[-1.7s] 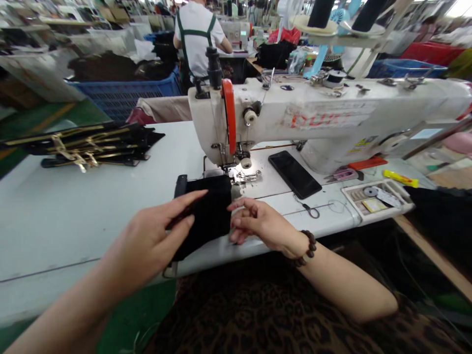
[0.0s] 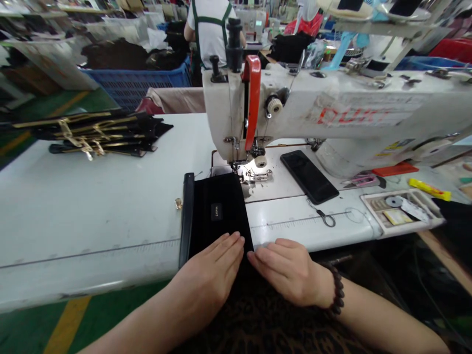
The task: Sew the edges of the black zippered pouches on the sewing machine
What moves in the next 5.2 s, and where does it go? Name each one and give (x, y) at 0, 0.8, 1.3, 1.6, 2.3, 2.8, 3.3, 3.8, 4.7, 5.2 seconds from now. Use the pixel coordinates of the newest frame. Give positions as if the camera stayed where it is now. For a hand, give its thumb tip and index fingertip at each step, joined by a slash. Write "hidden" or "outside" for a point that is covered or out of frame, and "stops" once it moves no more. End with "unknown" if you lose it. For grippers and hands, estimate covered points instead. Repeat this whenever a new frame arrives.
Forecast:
black zippered pouch with label: (216, 214) (213, 194) (213, 178) (212, 170) (205, 154) (204, 153) (187, 179) (190, 194) (198, 200) (199, 207)
left hand: (232, 271)/(246, 255) (225, 236)/(239, 227) (223, 213)/(235, 207) (221, 202)/(233, 197) (221, 181)/(230, 178) (225, 174)/(231, 175) (234, 198)/(233, 188) (246, 206)/(237, 189) (229, 216)/(238, 207) (233, 221)/(243, 211)
right hand: (258, 261)/(255, 267) (253, 232)/(246, 231) (248, 214)/(242, 212) (248, 204)/(238, 198) (242, 196)/(237, 182) (241, 196)/(237, 183) (241, 196)/(238, 184) (242, 194)/(239, 185) (248, 204)/(252, 207) (251, 214)/(254, 219)

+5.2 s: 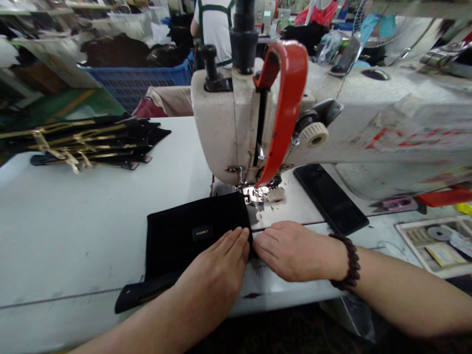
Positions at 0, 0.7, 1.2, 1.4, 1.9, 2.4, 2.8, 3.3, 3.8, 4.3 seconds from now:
black zippered pouch with label: (196, 241) (195, 222) (195, 200) (195, 196) (195, 195) (194, 197) (195, 193) (196, 188) stops
left hand: (238, 263)/(250, 244) (232, 243)/(246, 228) (231, 214)/(242, 206) (232, 210)/(242, 204) (233, 213)/(242, 204) (229, 217)/(242, 209) (228, 213)/(242, 206) (233, 208)/(242, 203) stops
right hand: (260, 253)/(264, 256) (256, 233)/(258, 238) (255, 210)/(254, 214) (250, 210)/(251, 202) (268, 237)/(269, 225) (253, 211)/(250, 211) (254, 209)/(248, 208) (256, 204)/(250, 203) unknown

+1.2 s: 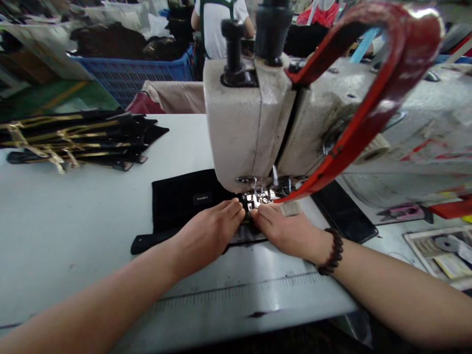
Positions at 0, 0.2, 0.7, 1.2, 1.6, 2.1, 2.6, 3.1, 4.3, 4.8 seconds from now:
black zippered pouch with label: (195, 206) (195, 202) (196, 201) (194, 203) (195, 199) (196, 192) (196, 190) (195, 194) hidden outside
right hand: (261, 218)/(258, 222) (255, 218)/(255, 209) (277, 250)/(276, 235) (258, 219)/(254, 219) (258, 216)/(252, 215) (260, 210)/(253, 209) unknown

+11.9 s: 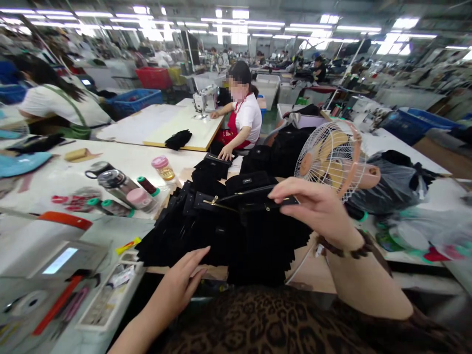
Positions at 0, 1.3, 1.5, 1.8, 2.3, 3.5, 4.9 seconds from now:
black pouch with gold zipper: (254, 200) (266, 229) (269, 229) (267, 223) (267, 218) hidden (250, 211)
stack of black zippered pouches: (208, 228) (208, 228) (208, 228) (208, 228) (208, 228) (195, 224) (204, 219)
left hand: (203, 269)/(211, 249) (206, 268)/(219, 246) (221, 255)/(230, 230) (238, 234)/(245, 219) (211, 224)/(218, 207) (180, 238)/(182, 221) (185, 228)/(194, 218)
right hand: (268, 206)/(262, 197) (284, 218)/(281, 203) (295, 210)/(294, 201) (296, 206)/(291, 195) (297, 214)/(295, 201) (204, 209)/(207, 215) (212, 202)/(212, 207)

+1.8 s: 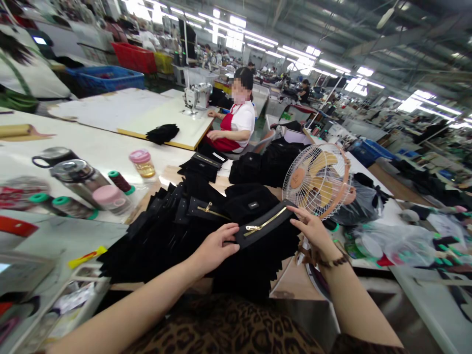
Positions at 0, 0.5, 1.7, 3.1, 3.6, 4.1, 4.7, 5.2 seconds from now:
black pouch with gold zipper: (264, 234) (261, 228) hidden (254, 222) stops
stack of black zippered pouches: (203, 226) (203, 226) (187, 234) (200, 229) (202, 225) (205, 223) stops
left hand: (237, 247)/(243, 229) (210, 236)/(218, 217) (170, 250)/(173, 231) (179, 239)/(188, 227) (189, 232)/(201, 218) (185, 229)/(193, 219) (200, 229)/(215, 221) (193, 232)/(208, 220)
right hand: (292, 219)/(287, 208) (290, 226)/(288, 213) (201, 218)/(203, 224) (212, 210)/(210, 216) (212, 212)/(205, 215) (220, 208)/(214, 212) stops

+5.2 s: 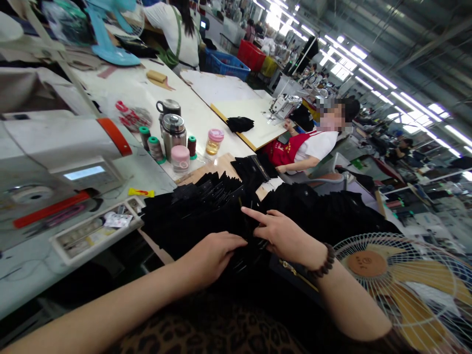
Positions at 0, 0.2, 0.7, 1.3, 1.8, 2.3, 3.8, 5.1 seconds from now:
stack of black zippered pouches: (246, 241) (245, 240) (244, 240) (235, 239) (237, 243) (239, 245) (242, 236) (240, 225)
left hand: (233, 251)/(252, 249) (231, 238)/(243, 233) (236, 243)/(245, 244) (210, 229)/(223, 218) (217, 233)/(228, 226) (225, 236)/(223, 241) (241, 224)/(248, 228) (234, 202)/(238, 199)
right hand: (266, 243)/(257, 241) (267, 243)/(255, 235) (266, 237)/(259, 240) (261, 238)/(250, 235) (265, 239)/(250, 231) (271, 247)/(253, 232) (263, 236)/(249, 224) unknown

